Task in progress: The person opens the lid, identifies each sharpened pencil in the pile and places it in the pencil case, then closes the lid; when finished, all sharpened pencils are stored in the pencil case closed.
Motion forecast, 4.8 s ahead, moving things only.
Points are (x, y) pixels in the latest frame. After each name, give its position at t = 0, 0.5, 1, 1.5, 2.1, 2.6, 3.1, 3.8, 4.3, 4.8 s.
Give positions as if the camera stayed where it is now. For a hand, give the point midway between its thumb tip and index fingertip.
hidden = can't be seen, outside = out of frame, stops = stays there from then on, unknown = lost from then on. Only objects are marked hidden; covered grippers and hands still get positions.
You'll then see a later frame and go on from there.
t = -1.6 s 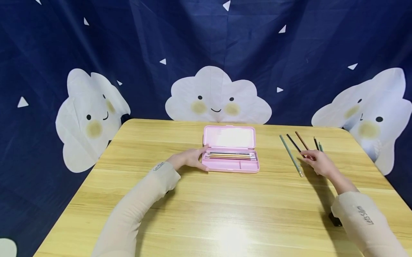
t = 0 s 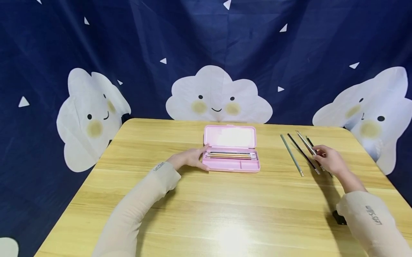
teal pencil: (309, 148) (278, 150) (250, 150) (231, 150) stops
right hand: (313, 152) (282, 153) (254, 151) (237, 151) (239, 149) (254, 148) (284, 147) (316, 153) unknown

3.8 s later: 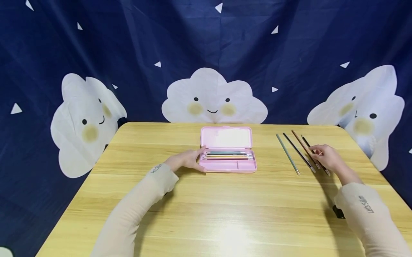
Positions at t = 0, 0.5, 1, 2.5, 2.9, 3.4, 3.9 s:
black pencil: (312, 149) hidden hidden (225, 156) stops

